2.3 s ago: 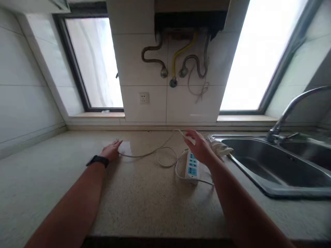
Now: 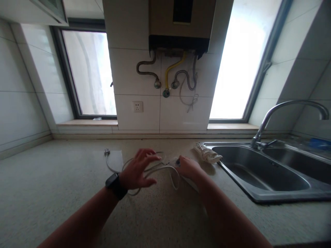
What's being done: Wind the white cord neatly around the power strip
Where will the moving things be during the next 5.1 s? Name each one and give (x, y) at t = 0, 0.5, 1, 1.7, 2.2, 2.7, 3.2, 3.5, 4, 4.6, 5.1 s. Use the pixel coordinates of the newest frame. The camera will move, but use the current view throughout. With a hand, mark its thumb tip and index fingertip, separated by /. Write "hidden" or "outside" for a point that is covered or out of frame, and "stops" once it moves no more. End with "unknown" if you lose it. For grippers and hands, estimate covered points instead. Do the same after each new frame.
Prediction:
white power strip with blue sockets and cord: (188, 177) (188, 171) (187, 162) (159, 167) (150, 166) (153, 155) (156, 166) (159, 178) (162, 172) (143, 156) (150, 168)
left hand: (154, 177)/(158, 158) (110, 138)/(112, 135) unknown
right hand: (175, 169)/(180, 164) (175, 165)/(177, 158) (182, 143)/(182, 144) (174, 149)/(174, 147) (164, 155)/(163, 161) (164, 163)/(166, 164) (164, 172)/(167, 170) (166, 178)/(168, 170) (169, 158)/(169, 162) (169, 156)/(171, 159) (196, 137)/(193, 143)

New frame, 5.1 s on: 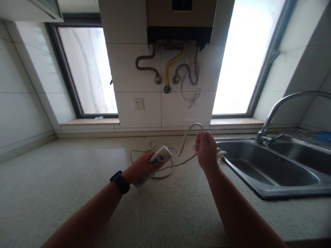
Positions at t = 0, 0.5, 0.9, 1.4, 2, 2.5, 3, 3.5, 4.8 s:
white power strip with blue sockets and cord: (153, 165) (135, 146) (134, 147) (133, 146) (129, 146) (120, 143) (135, 152) (143, 153) (162, 169)
left hand: (162, 164)/(159, 160) (131, 138)/(134, 138) (126, 137)/(134, 138) (128, 136)/(137, 135) (128, 135)/(131, 136) (117, 132)/(121, 128) (131, 139)/(137, 134) (142, 145)/(138, 137) (169, 180)/(163, 174)
right hand: (199, 133)/(196, 139) (173, 160)/(183, 169) (164, 185)/(175, 189) (167, 179)/(158, 173) (156, 174)/(162, 182) (154, 176)/(165, 182) (171, 155)/(166, 157) (156, 177)/(154, 162) (177, 176)/(177, 168)

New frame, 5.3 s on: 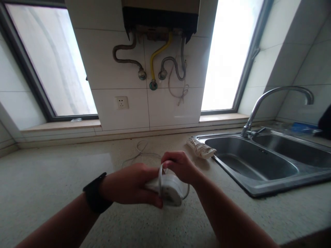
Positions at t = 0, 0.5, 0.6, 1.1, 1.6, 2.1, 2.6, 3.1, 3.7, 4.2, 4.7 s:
white power strip with blue sockets and cord: (160, 186) (138, 163) (137, 163) (143, 168) (148, 195) (143, 168) (140, 150) (127, 145) (148, 181) (152, 194) (141, 168)
left hand: (161, 208)/(165, 188) (151, 155)/(145, 154) (150, 156)/(143, 153) (150, 174)/(141, 166) (150, 215)/(153, 190) (156, 166)/(155, 158) (147, 150)/(140, 148) (136, 148)/(125, 143) (147, 194)/(145, 178) (156, 212)/(152, 192) (150, 164)/(150, 163)
right hand: (161, 166)/(163, 168) (157, 163)/(158, 164) (157, 166)/(159, 166) (154, 178)/(158, 179) (156, 175)/(154, 173) (159, 160)/(160, 164) (158, 163)/(161, 165) (153, 168)/(157, 172) (158, 161)/(161, 158) (158, 162)/(159, 159) (161, 157)/(162, 162)

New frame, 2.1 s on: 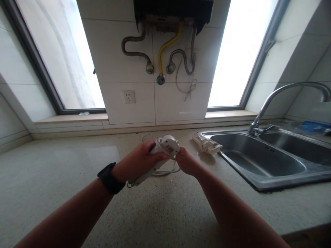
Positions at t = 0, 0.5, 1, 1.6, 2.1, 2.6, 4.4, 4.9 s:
white power strip with blue sockets and cord: (154, 160) (150, 144) (138, 138) (158, 172) (163, 183) (151, 160) (145, 165) (163, 189)
left hand: (168, 158)/(165, 150) (157, 144)/(150, 141) (146, 141)/(135, 136) (157, 184)/(155, 170) (167, 200)/(161, 182) (162, 156)/(160, 155) unknown
right hand: (169, 153)/(169, 157) (167, 156)/(170, 158) (163, 160)/(167, 164) (169, 154)/(171, 151) (169, 154)/(169, 152) (170, 151)/(170, 155) (157, 184)/(162, 186) (165, 165)/(169, 163)

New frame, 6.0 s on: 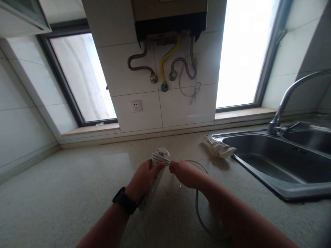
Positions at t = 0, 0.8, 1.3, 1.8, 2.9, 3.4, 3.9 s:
white power strip with blue sockets and cord: (155, 176) (147, 160) (164, 176) (177, 200) (141, 167) (134, 165) (129, 164)
left hand: (165, 163)/(161, 168) (155, 162)/(144, 160) (175, 185)/(161, 171) unknown
right hand: (172, 169)/(173, 172) (175, 176)/(177, 178) (174, 163)/(175, 162) (175, 170)/(176, 168) (187, 144)/(192, 151) (209, 132)/(209, 139) (180, 150)/(185, 153)

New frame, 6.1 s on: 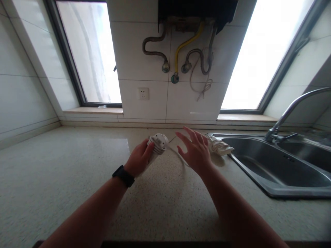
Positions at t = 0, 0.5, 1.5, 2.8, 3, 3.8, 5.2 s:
white power strip with blue sockets and cord: (155, 149) (168, 162) (159, 147) (170, 146) (169, 147) (163, 144) (164, 154)
left hand: (153, 143)/(155, 146) (165, 159)/(169, 159) (161, 148)/(157, 143) (164, 157)/(169, 140) (164, 159)/(165, 138) (164, 155)/(154, 150) (165, 155)/(167, 151)
right hand: (178, 147)/(176, 135) (167, 168)/(162, 166) (163, 154)/(161, 155) (168, 146)/(169, 152) (168, 152)/(169, 149) (170, 150)/(171, 155) (172, 149)/(172, 152)

